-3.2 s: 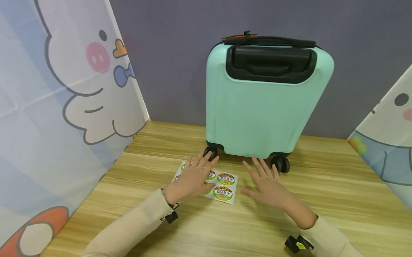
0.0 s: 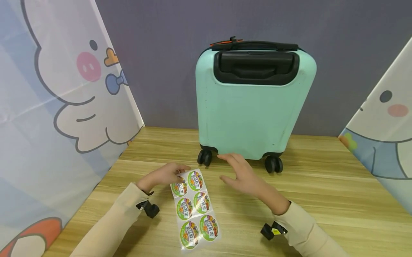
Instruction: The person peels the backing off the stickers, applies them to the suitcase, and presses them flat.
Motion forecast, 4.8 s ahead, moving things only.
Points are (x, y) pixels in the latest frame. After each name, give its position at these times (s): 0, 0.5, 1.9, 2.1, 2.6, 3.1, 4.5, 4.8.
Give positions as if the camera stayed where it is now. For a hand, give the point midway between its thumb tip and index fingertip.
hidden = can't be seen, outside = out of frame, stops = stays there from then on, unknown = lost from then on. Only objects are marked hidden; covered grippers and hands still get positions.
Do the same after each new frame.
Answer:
white sticker sheet: (194, 206) (215, 194) (238, 182) (238, 182) (239, 185) stops
oval fruit-print sticker: (196, 181) (206, 169) (218, 167) (219, 168) (220, 173) (221, 172) stops
left hand: (185, 178) (195, 171) (212, 174) (212, 169) (212, 169) (214, 170) stops

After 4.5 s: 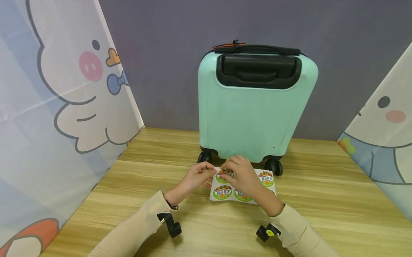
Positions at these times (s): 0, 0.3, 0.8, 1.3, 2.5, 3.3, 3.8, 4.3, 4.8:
right hand: (220, 177) (220, 178) (220, 178) (222, 179) (226, 174) stops

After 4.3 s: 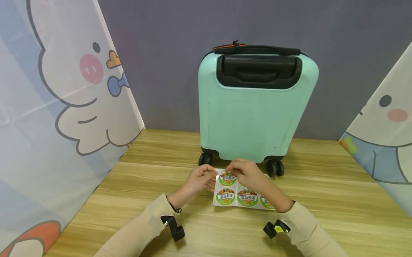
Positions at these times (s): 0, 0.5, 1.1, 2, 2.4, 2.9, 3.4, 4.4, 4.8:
oval fruit-print sticker: (227, 178) (228, 179) (229, 180) (231, 179) (233, 177) (234, 174) (235, 171) (236, 164) (235, 160)
left hand: (217, 176) (216, 177) (216, 176) (215, 177) (215, 178) (212, 179) (209, 182) (208, 173) (218, 168)
right hand: (229, 175) (230, 175) (232, 175) (234, 173) (236, 171) (236, 168) (238, 165) (240, 157) (240, 153)

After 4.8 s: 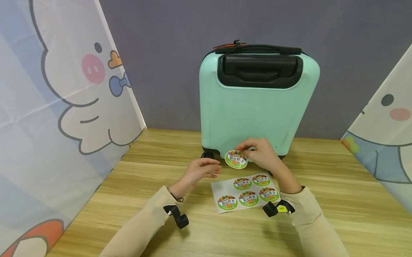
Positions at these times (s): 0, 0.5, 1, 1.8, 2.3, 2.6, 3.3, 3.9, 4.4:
oval fruit-print sticker: (236, 159) (235, 157) (235, 157) (234, 150) (233, 143) (233, 140) (233, 132) (231, 124) (230, 119)
left hand: (219, 167) (225, 161) (227, 160) (225, 153) (225, 147) (225, 144) (223, 136) (221, 129) (219, 124)
right hand: (241, 152) (240, 150) (239, 149) (239, 140) (238, 133) (238, 130) (240, 123) (239, 116) (238, 111)

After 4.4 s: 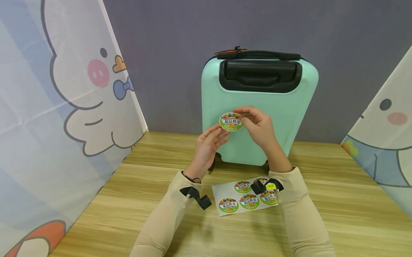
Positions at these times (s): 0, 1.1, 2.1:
oval fruit-print sticker: (231, 122) (228, 111) (228, 104)
left hand: (221, 127) (220, 115) (218, 110)
right hand: (239, 114) (237, 105) (234, 101)

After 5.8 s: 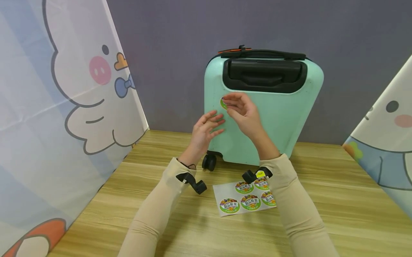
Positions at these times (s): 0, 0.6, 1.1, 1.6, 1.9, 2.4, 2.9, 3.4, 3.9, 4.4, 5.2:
left hand: (217, 115) (218, 117) (219, 117) (220, 120) (222, 125) (226, 141) (227, 154) (230, 168) (232, 180) (235, 187) (232, 189)
right hand: (228, 102) (232, 107) (243, 107) (246, 105) (246, 109) (246, 129) (245, 150) (242, 165) (243, 178) (246, 184) (246, 185)

